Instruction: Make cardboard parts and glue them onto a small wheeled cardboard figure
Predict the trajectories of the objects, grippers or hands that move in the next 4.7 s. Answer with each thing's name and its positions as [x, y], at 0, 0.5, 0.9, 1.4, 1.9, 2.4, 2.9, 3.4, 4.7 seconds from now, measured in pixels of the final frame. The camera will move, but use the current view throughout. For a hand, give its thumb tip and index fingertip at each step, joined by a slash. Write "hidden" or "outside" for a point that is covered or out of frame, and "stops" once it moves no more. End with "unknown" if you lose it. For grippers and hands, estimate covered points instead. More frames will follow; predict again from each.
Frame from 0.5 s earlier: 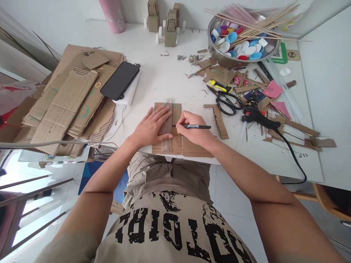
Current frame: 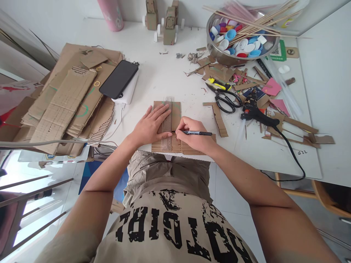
large L-shaped cardboard piece: [175, 140] [175, 140] [175, 140] [175, 140] [176, 142] [165, 64] [191, 2] [178, 22] [162, 34]
black pen: [193, 133] [210, 136] [215, 141] [212, 141] [199, 155] [236, 106] [205, 88] [191, 81] [191, 81]
clear plastic ruler: [167, 124] [164, 119] [160, 112] [149, 88] [147, 109] [147, 109] [147, 109] hidden hidden
black-handled scissors: [222, 96] [222, 96] [222, 96] [222, 96] [222, 96] [222, 96] [222, 96] [222, 96] [242, 59]
left hand: [171, 135]/[170, 110] [158, 125]/[162, 108] [151, 119]/[154, 108] [151, 105]/[152, 93] [170, 108]/[164, 108] [111, 39]/[104, 72] [153, 52]/[146, 54] [165, 67]/[159, 65] [176, 69]/[169, 80]
right hand: [174, 132]/[180, 132] [183, 126]/[191, 129] [183, 127]/[189, 126] [184, 128]/[181, 131] [184, 141]/[179, 142] [206, 95]/[198, 94] [198, 87]/[187, 85] [193, 88]/[188, 82] [219, 71]/[227, 68]

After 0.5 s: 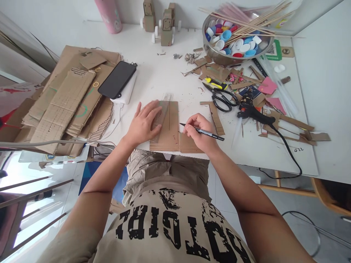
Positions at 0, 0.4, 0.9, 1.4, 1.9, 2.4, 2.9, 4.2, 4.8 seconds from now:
large L-shaped cardboard piece: [172, 137] [172, 137] [172, 137] [174, 140] [160, 64] [185, 5] [173, 24] [157, 36] [135, 31]
black pen: [203, 132] [207, 136] [206, 137] [195, 152] [227, 103] [200, 87] [186, 81] stops
clear plastic ruler: [161, 118] [158, 111] [146, 88] [145, 108] stops
black-handled scissors: [219, 96] [219, 96] [219, 96] [219, 96] [219, 96] [219, 96] [218, 95] [236, 59] [208, 81]
left hand: [156, 124]/[160, 108] [149, 119]/[152, 107] [149, 104]/[150, 93] [168, 108]/[162, 108] [108, 40]/[102, 73] [150, 53]/[144, 55] [163, 67]/[156, 66] [173, 69]/[166, 80] [171, 65]/[166, 73]
right hand: [180, 125]/[188, 127] [180, 125]/[186, 125] [181, 127]/[178, 130] [182, 140]/[177, 141] [202, 95]/[195, 94] [195, 87]/[184, 85] [191, 88]/[186, 82] [214, 71]/[222, 68] [208, 90]/[190, 97]

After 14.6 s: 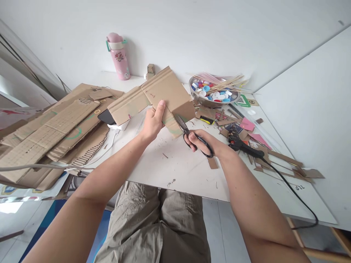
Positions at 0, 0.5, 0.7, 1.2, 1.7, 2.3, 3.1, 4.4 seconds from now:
large L-shaped cardboard piece: [156, 95] [159, 95] [161, 98] [166, 102] [168, 103] [169, 101] [170, 100] [172, 106]
left hand: [166, 93]/[158, 115] [168, 98]/[160, 119] [171, 99]/[162, 122] [180, 103]/[163, 127] [181, 103]/[165, 126] [183, 101]/[165, 127] [186, 103]/[167, 127] [182, 109]/[167, 130]
right hand: [189, 133]/[192, 143] [191, 133]/[190, 149] [187, 131]/[185, 147] [187, 129]/[182, 148] [184, 131]/[181, 148] [181, 132]/[181, 149] [184, 128]/[185, 149] [187, 128]/[187, 143]

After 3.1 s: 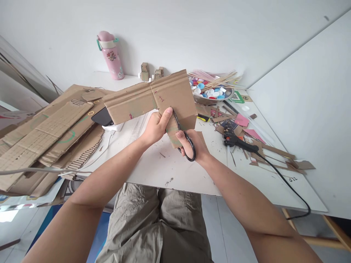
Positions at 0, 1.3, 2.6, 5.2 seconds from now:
large L-shaped cardboard piece: [163, 99] [166, 104] [161, 122] [178, 112]
black-handled scissors: [182, 132] [184, 132] [199, 134] [193, 127]
left hand: [180, 101]/[162, 126] [177, 107]/[162, 130] [160, 114]/[150, 118] [180, 116]/[175, 115]
right hand: [178, 126]/[181, 147] [181, 126]/[183, 142] [207, 130]/[202, 145] [179, 120]/[188, 135]

